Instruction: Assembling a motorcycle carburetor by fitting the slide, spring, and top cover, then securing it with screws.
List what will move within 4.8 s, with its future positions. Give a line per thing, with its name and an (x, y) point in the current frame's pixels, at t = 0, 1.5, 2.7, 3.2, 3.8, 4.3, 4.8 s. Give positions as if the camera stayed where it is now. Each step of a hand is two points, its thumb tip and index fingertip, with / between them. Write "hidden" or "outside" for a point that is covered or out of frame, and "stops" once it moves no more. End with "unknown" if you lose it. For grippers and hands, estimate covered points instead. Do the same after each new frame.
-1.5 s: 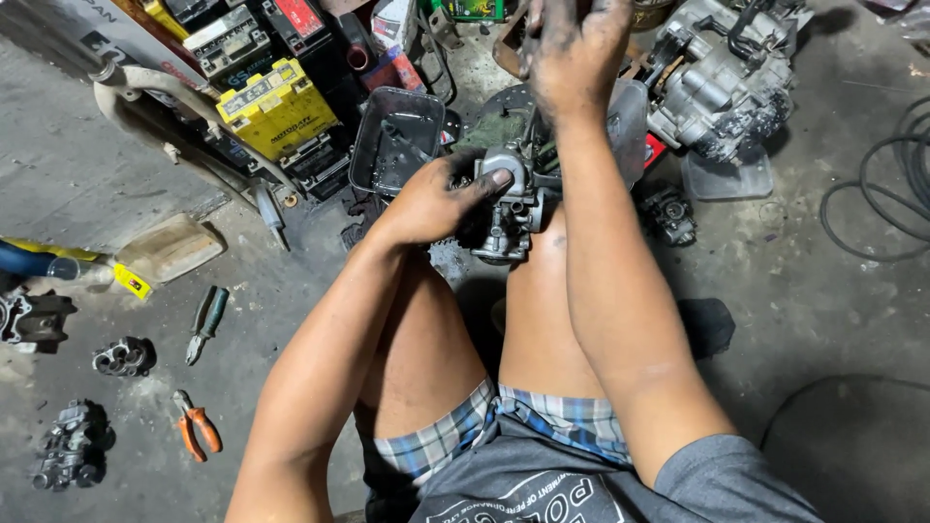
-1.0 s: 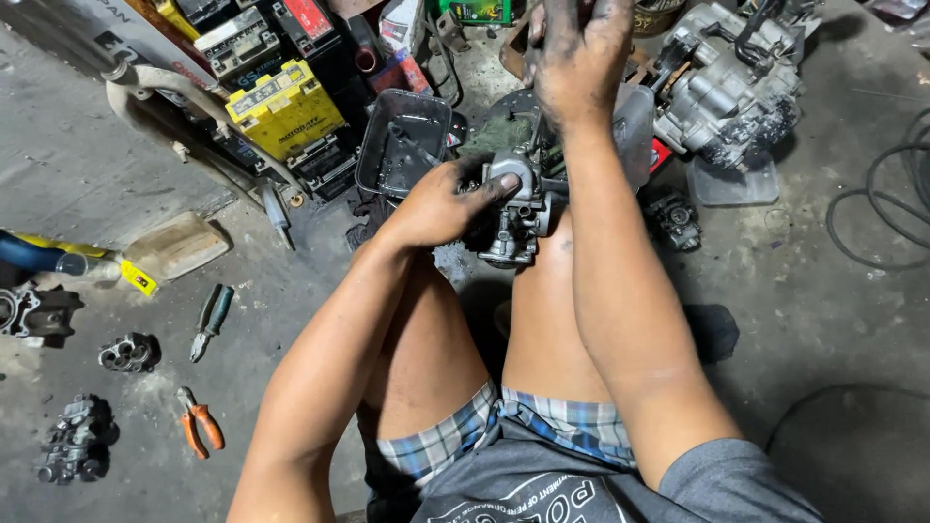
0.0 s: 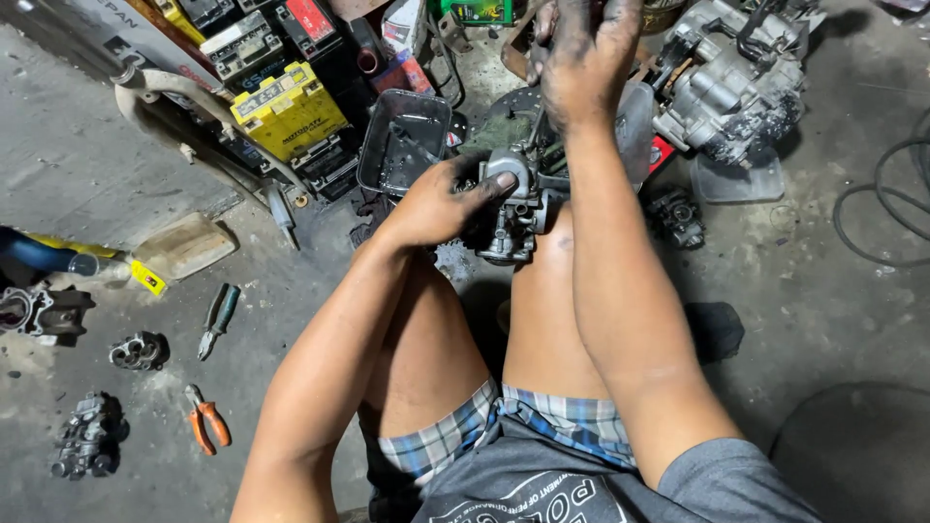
metal carburetor: (509, 208) (490, 137) (475, 126) (473, 126) (446, 121) (445, 119) (437, 118)
orange and black screwdriver: hidden (635, 14) (546, 87) (558, 81) (567, 88) (557, 85) (617, 81)
left hand: (509, 177)/(491, 152) (443, 108)/(432, 117) (437, 98)/(418, 108) (432, 99)/(431, 106) (398, 93)/(427, 98) (397, 90)/(424, 89) (388, 92)/(422, 93)
right hand: outside outside/(682, 8) (541, 77)/(592, 66) (558, 70)/(612, 62) (565, 79)/(626, 62) (554, 79)/(615, 60) (632, 71)/(718, 48)

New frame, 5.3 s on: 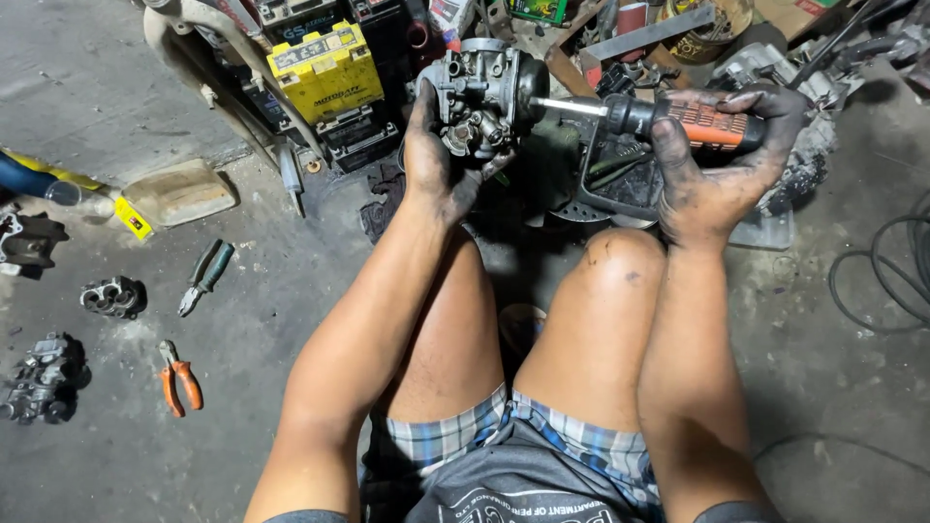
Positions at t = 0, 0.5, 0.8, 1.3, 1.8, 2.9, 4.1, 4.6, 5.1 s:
orange and black screwdriver: (663, 119) (656, 121) (654, 127) (647, 133) (618, 140) (570, 143) (579, 126) (584, 122) (584, 107)
left hand: (429, 80)/(474, 79) (422, 81)/(470, 77) (422, 81)/(470, 80) (423, 79)/(470, 75) (423, 75)/(466, 68) (420, 75)/(464, 59) (430, 63)/(448, 62) (458, 84)/(440, 89) (462, 75)/(458, 83)
right hand: (667, 117)/(734, 109) (657, 122)/(727, 110) (655, 132)/(727, 116) (647, 137)/(720, 121) (614, 151)/(679, 125) (562, 161)/(600, 132) (590, 145)/(604, 112) (593, 136)/(602, 109) (601, 125)/(600, 98)

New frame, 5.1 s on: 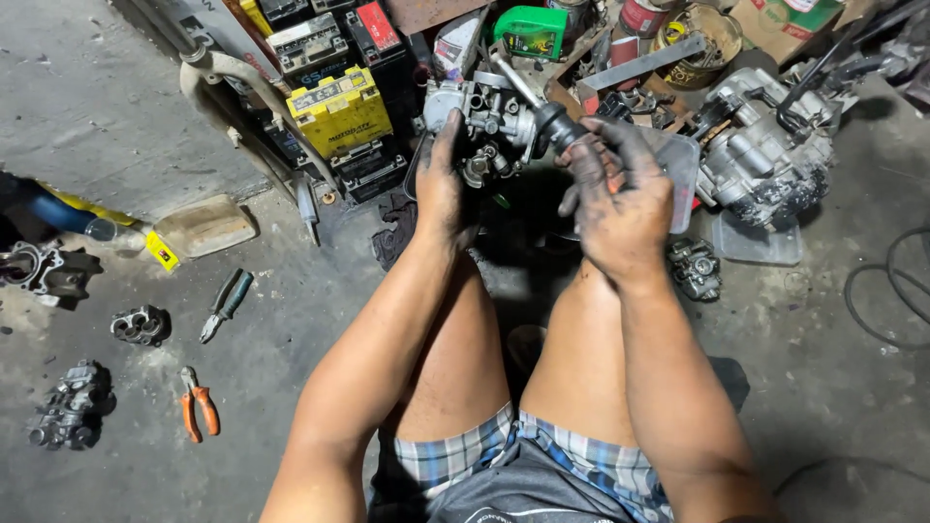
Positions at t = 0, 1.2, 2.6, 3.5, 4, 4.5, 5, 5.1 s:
orange and black screwdriver: (564, 134) (558, 130) (582, 151) (579, 136) (578, 157) (557, 150) (572, 148) (574, 151)
left hand: (455, 111)/(454, 118) (490, 128)/(469, 118) (469, 128)/(472, 132) (467, 124)/(464, 125) (479, 130)/(463, 121) (471, 129)/(459, 123) (458, 124)/(464, 133) (465, 124)/(465, 127)
right hand: (580, 149)/(578, 125) (561, 155)/(573, 122) (585, 165)/(601, 141) (571, 163)/(595, 135) (580, 169)/(598, 148) (558, 172)/(575, 142) (578, 164)/(596, 138) (579, 163)/(598, 140)

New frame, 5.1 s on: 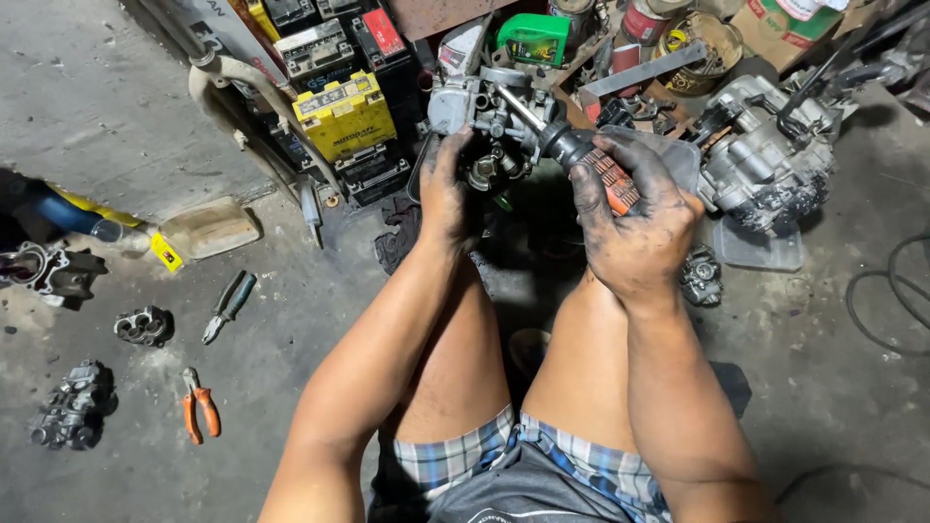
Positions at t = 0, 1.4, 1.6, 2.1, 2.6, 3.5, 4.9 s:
metal carburetor: (490, 122) (485, 123) (486, 122) (493, 125) (496, 126) (502, 122) (517, 129)
orange and black screwdriver: (575, 151) (573, 149) (577, 148) (588, 134) (603, 128) (630, 135) (645, 142)
left hand: (468, 126)/(468, 128) (462, 127)/(459, 136) (464, 131)/(459, 135) (471, 132)/(462, 130) (476, 133)/(460, 127) (509, 153)/(454, 107) (520, 172)/(472, 110)
right hand: (581, 163)/(599, 141) (576, 161)/(603, 143) (581, 159)/(606, 139) (578, 154)/(608, 129) (602, 158)/(627, 143) (667, 143)/(691, 132) (693, 155)/(703, 150)

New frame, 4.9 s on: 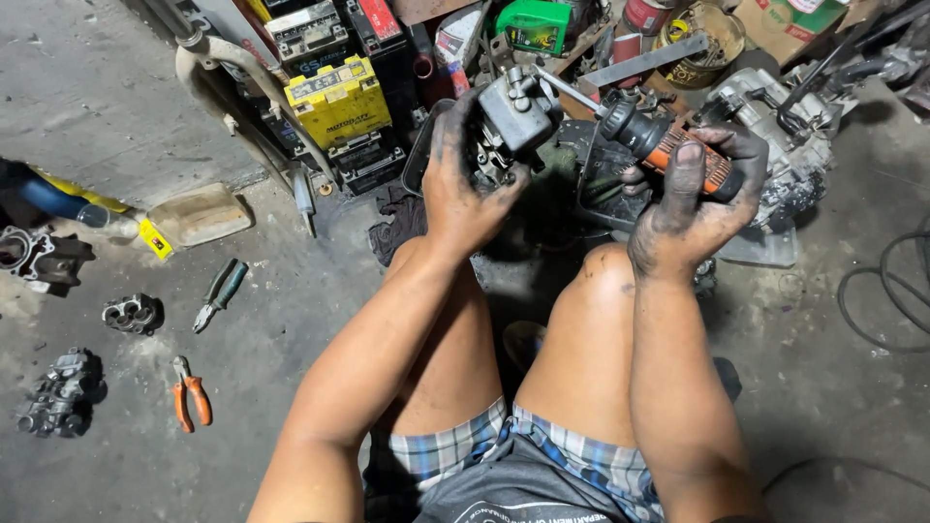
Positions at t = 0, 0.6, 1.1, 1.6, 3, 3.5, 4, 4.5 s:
metal carburetor: (514, 119) (526, 170) (497, 198) (497, 199) (453, 120) (460, 137) (408, 158) (433, 138)
orange and black screwdriver: (645, 135) (629, 108) (621, 112) (611, 126) (571, 173) hidden hidden hidden
left hand: (517, 164)/(468, 98) (462, 122)/(502, 121) (455, 129)/(505, 134) (444, 132)/(493, 140) (427, 108)/(444, 103) (425, 125)/(454, 119) (352, 150)/(396, 122) (375, 114)/(426, 118)
right hand: (694, 149)/(704, 144) (675, 126)/(660, 93) (631, 159)/(647, 115) (614, 165)/(636, 122) (555, 152)/(575, 146) (533, 176)/(538, 165) (538, 147)/(532, 157) (494, 161)/(505, 154)

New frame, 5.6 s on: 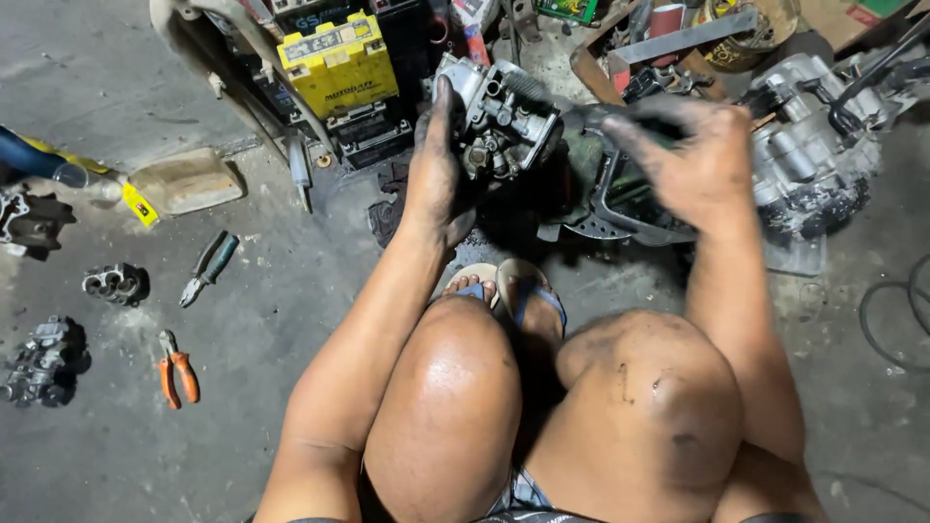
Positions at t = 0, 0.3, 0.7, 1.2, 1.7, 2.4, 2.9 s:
metal carburetor: (494, 119) (490, 118) (492, 116) (450, 106) (444, 105) (459, 97) (457, 102)
small green-handled brush: (603, 116) (624, 109) (582, 101) (586, 75) (562, 98) (577, 86) (552, 88)
left hand: (441, 85)/(450, 94) (431, 86)/(448, 82) (444, 91)/(433, 104) (408, 93)/(400, 94) (406, 91)/(382, 92) (452, 117)/(407, 75) (453, 122)/(403, 82)
right hand: (614, 120)/(629, 109) (620, 109)/(635, 106) (595, 104)/(617, 98) (604, 90)/(631, 89) (590, 109)/(596, 118) (586, 96)/(593, 92) (581, 107)/(590, 99)

